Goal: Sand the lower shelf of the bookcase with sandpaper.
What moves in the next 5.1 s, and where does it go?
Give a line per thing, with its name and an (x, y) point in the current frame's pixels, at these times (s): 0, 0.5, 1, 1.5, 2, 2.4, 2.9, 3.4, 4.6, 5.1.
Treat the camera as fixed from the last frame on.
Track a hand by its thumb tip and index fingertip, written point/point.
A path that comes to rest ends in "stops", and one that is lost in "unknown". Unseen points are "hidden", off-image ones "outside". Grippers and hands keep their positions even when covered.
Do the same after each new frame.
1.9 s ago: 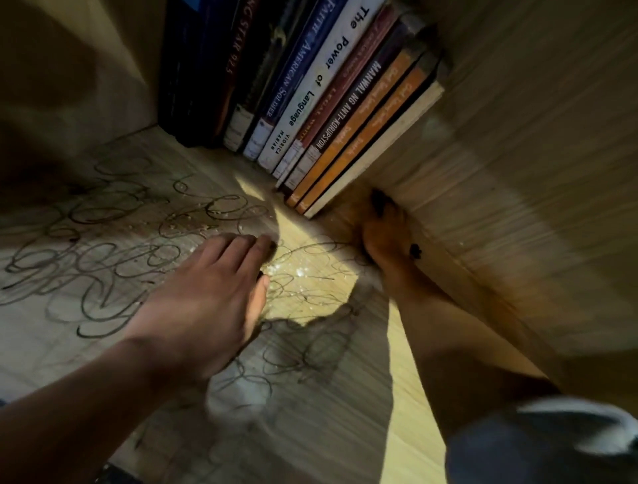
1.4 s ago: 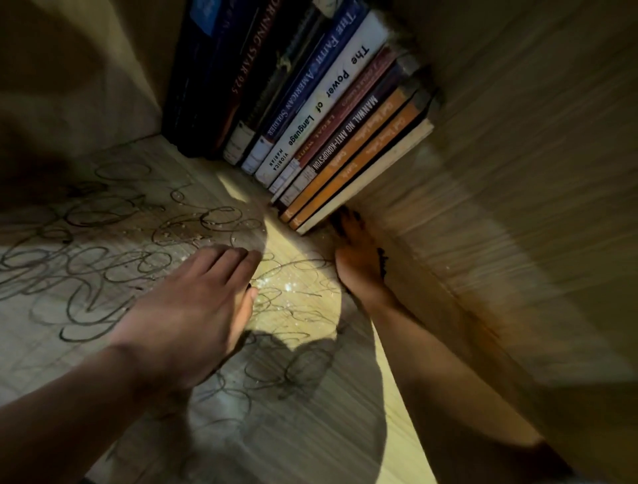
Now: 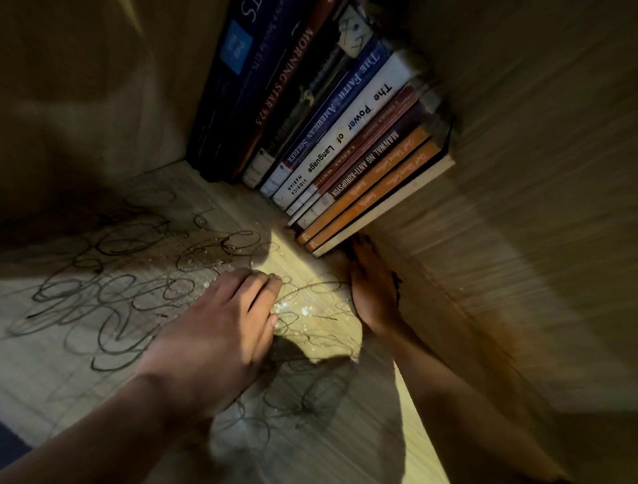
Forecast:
dark piece of sandpaper: (375, 269) (380, 260) (369, 266) (371, 270) (313, 320) (311, 395) (301, 365) (254, 425) (345, 460) (359, 421)
left hand: (274, 314)/(282, 266) (274, 317)/(284, 264) (275, 315)/(281, 268) (277, 331)/(280, 264) (250, 347)/(245, 296) (137, 432)/(150, 331) outside/(124, 373) (32, 467)/(114, 364) (183, 334)/(163, 248) (214, 343)/(217, 269)
right hand: (354, 259)/(350, 233) (361, 239)/(360, 223) (369, 260)/(357, 235) (349, 265)/(341, 240) (303, 326)/(289, 300) (315, 378)/(313, 335) (273, 360)/(297, 305) (264, 415)/(254, 357) (326, 468)/(325, 403) (335, 400)/(336, 369)

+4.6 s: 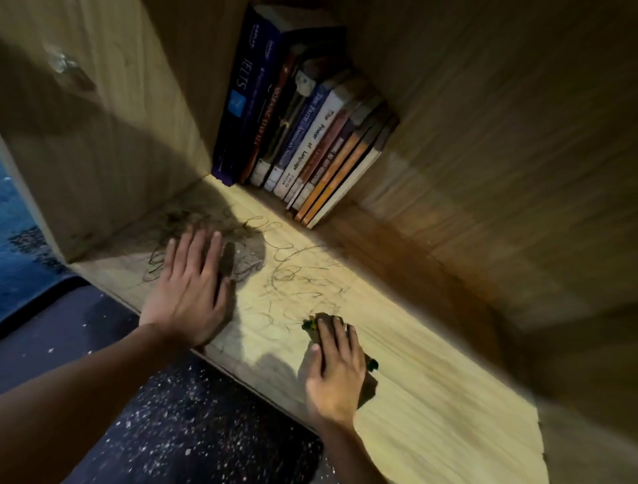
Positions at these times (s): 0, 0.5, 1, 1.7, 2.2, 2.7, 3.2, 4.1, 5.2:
dark piece of sandpaper: (336, 341) (346, 324) (333, 334) (366, 283) (362, 261) (353, 257) (340, 258) (348, 239) (348, 251)
left hand: (232, 272)/(213, 227) (249, 280)/(243, 240) (248, 272)/(247, 238) (245, 263)/(240, 232) (248, 265)/(244, 231) (249, 268)/(245, 233) (249, 266)/(246, 230) stops
right hand: (324, 343)/(323, 315) (328, 313)/(329, 297) (317, 347)/(308, 323) (344, 280)/(345, 261) (345, 248)/(348, 232) (335, 253)/(332, 235) (328, 258)/(320, 241) (331, 233)/(326, 220) (344, 242)/(329, 225)

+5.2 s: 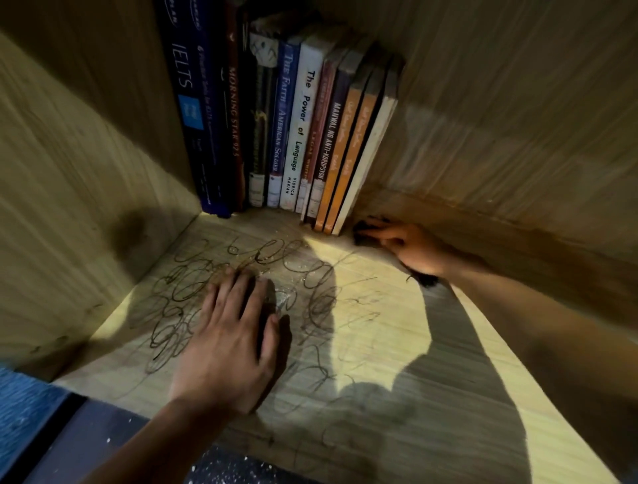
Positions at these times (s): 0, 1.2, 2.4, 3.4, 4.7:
dark piece of sandpaper: (393, 247) (420, 251) (381, 332) (409, 308) (491, 445)
left hand: (275, 313)/(264, 267) (274, 312)/(259, 261) (275, 315)/(265, 276) (276, 337)/(252, 281) (256, 349)/(246, 286)
right hand: (384, 237)/(359, 223) (400, 236)/(388, 223) (359, 351)/(341, 311) (390, 270)/(396, 281) (481, 427)/(478, 423)

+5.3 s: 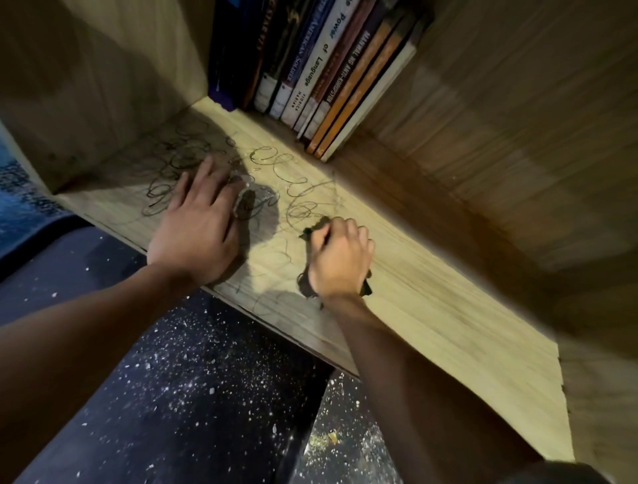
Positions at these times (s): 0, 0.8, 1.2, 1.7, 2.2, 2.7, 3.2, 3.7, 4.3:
dark piece of sandpaper: (329, 251) (323, 221) (388, 340) (316, 302) (383, 339) (331, 269) (333, 263) (349, 231) (354, 207)
left hand: (241, 215)/(240, 176) (260, 214)/(250, 188) (257, 213)/(249, 191) (260, 213)/(247, 180) (255, 212)/(243, 186) (251, 207)/(242, 180) (254, 209)/(241, 174) (253, 210)/(243, 174) (250, 205)/(244, 174)
right hand: (327, 226)/(328, 231) (319, 196)/(319, 203) (387, 335)/(384, 339) (305, 277)/(307, 279) (382, 323)/(375, 330) (313, 241)/(318, 247) (316, 244)/(323, 246) (322, 221)/(329, 229) (333, 175)/(338, 182)

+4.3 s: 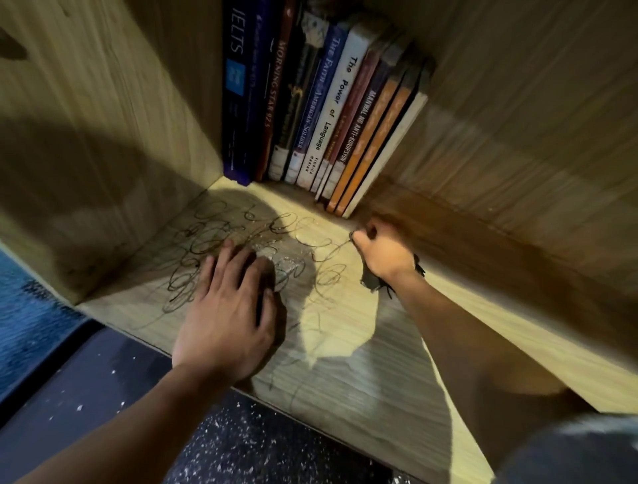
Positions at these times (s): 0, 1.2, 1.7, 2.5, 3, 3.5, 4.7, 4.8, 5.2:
dark piece of sandpaper: (386, 259) (382, 243) (358, 268) (355, 248) (384, 273) (421, 290) (418, 421) (344, 389) (412, 378)
left hand: (273, 285)/(264, 249) (274, 286)/(266, 247) (273, 285)/(263, 247) (274, 286)/(262, 249) (274, 287)/(262, 249) (271, 288)/(257, 253) (268, 286)/(253, 257) (268, 285)/(253, 256) (272, 287)/(259, 255)
right hand: (357, 230)/(363, 236) (355, 232)/(353, 224) (350, 260)/(338, 247) (334, 255)/(324, 231) (362, 278)/(359, 246) (396, 300)/(394, 274) (383, 434)/(387, 385) (319, 408)/(319, 356) (393, 383)/(368, 355)

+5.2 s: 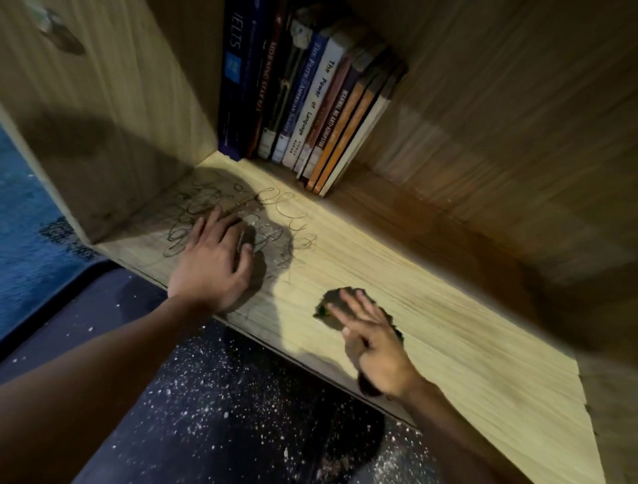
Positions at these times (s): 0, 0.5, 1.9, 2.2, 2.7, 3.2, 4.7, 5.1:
dark piece of sandpaper: (356, 321) (321, 332) (342, 230) (327, 229) (298, 206) (339, 230) (296, 225) (295, 216)
left hand: (251, 242)/(243, 219) (229, 242)/(232, 200) (206, 216)/(200, 188) (206, 217)/(200, 187) (206, 214)/(197, 183) (204, 214)/(198, 181) (204, 213)/(199, 179) (205, 215)/(199, 184)
right hand: (342, 326)/(324, 302) (325, 343)/(293, 313) (321, 217)/(331, 208) (312, 216)/(314, 202) (285, 208)/(280, 174) (319, 222)/(333, 207) (291, 214)/(282, 199) (282, 208)/(281, 189)

